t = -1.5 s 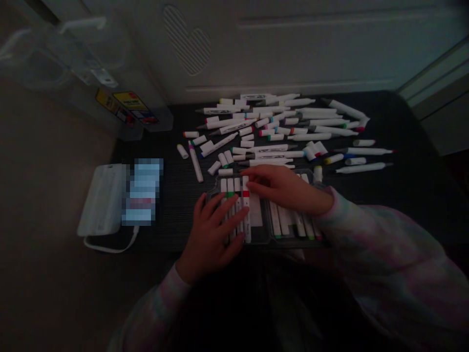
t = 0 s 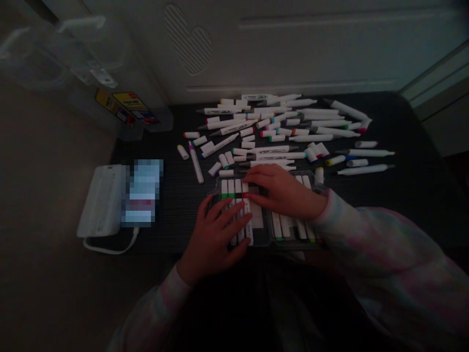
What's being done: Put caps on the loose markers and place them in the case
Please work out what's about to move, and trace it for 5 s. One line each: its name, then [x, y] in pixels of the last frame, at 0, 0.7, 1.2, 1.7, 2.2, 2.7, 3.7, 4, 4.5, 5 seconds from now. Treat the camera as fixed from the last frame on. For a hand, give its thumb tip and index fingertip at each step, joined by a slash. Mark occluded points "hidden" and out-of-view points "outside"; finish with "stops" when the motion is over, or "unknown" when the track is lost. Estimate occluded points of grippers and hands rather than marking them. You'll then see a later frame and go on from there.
left hand: [244, 238]/[251, 218] [245, 239]/[252, 218] [243, 238]/[250, 220] [238, 232]/[249, 222] [237, 231]/[248, 222] [247, 238]/[249, 222] [250, 244]/[250, 222] stops

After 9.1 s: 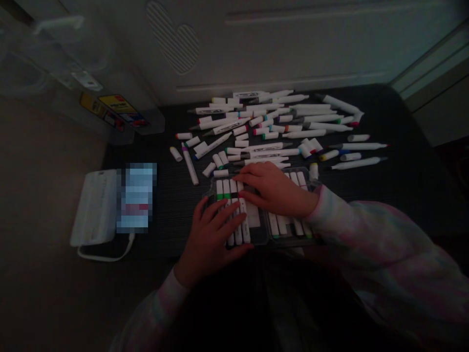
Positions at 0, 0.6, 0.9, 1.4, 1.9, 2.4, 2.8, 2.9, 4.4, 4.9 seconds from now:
left hand: [249, 244]/[245, 218] [248, 244]/[245, 218] [247, 244]/[245, 217] [248, 244]/[245, 217] [247, 244]/[246, 217] [247, 243]/[246, 217] [247, 244]/[244, 213] [244, 241]/[242, 212] [218, 216]/[222, 201] [219, 216]/[223, 199]

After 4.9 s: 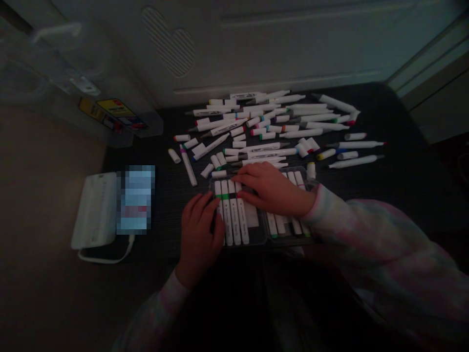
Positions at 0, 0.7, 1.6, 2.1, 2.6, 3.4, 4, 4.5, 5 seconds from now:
white marker with purple band: [188, 166] [188, 166] [188, 166] [188, 166] [188, 166] [188, 166] [186, 166] [185, 165] [212, 151]
left hand: [218, 216]/[221, 200] [218, 216]/[220, 201] [220, 216]/[221, 201] [220, 216]/[220, 201] [220, 215]/[221, 200] [216, 215]/[217, 200] [193, 179]/[188, 191] [192, 178]/[187, 192] [215, 179]/[214, 196]
right hand: [239, 195]/[231, 182] [240, 192]/[232, 182] [240, 193]/[231, 182] [240, 193]/[231, 182] [240, 193]/[231, 182] [239, 194]/[231, 183] [239, 194]/[229, 183] [238, 194]/[230, 184] [249, 176]/[234, 164]

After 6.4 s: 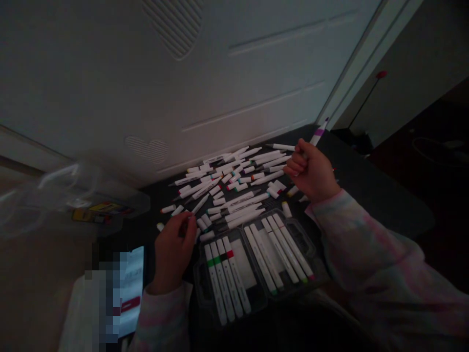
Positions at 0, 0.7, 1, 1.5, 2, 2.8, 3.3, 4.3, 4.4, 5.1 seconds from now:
white marker with purple band: [313, 144] [276, 165] [274, 182] [274, 193] [271, 196] [261, 204] [259, 208] [259, 203] [260, 202] [266, 183]
right hand: [298, 139]/[301, 153] [274, 162]/[271, 167] [270, 176]/[269, 181] [268, 183]/[261, 191] [266, 187]/[258, 198] [256, 196]/[249, 203] [255, 200]/[247, 204] [255, 196]/[245, 197] [255, 195]/[247, 195] [264, 176]/[260, 179]

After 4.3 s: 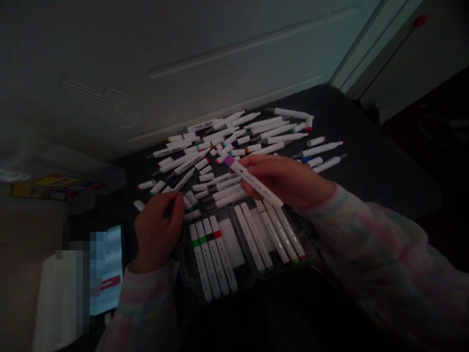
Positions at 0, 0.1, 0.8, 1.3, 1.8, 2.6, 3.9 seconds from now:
white marker with purple band: [251, 180] [252, 178] [262, 155] [267, 145] [265, 153] [261, 155] [255, 165]
left hand: [181, 199]/[182, 196] [181, 199]/[183, 197] [169, 196]/[170, 193] [190, 198]/[194, 196] [200, 195]/[200, 191] [196, 197]/[196, 191] [192, 196]/[190, 192]
right hand: [246, 171]/[234, 171] [247, 169]/[236, 169] [260, 145]/[254, 148] [266, 136]/[265, 142] [262, 139]/[259, 143] [259, 144]/[255, 147] [251, 153]/[244, 154]

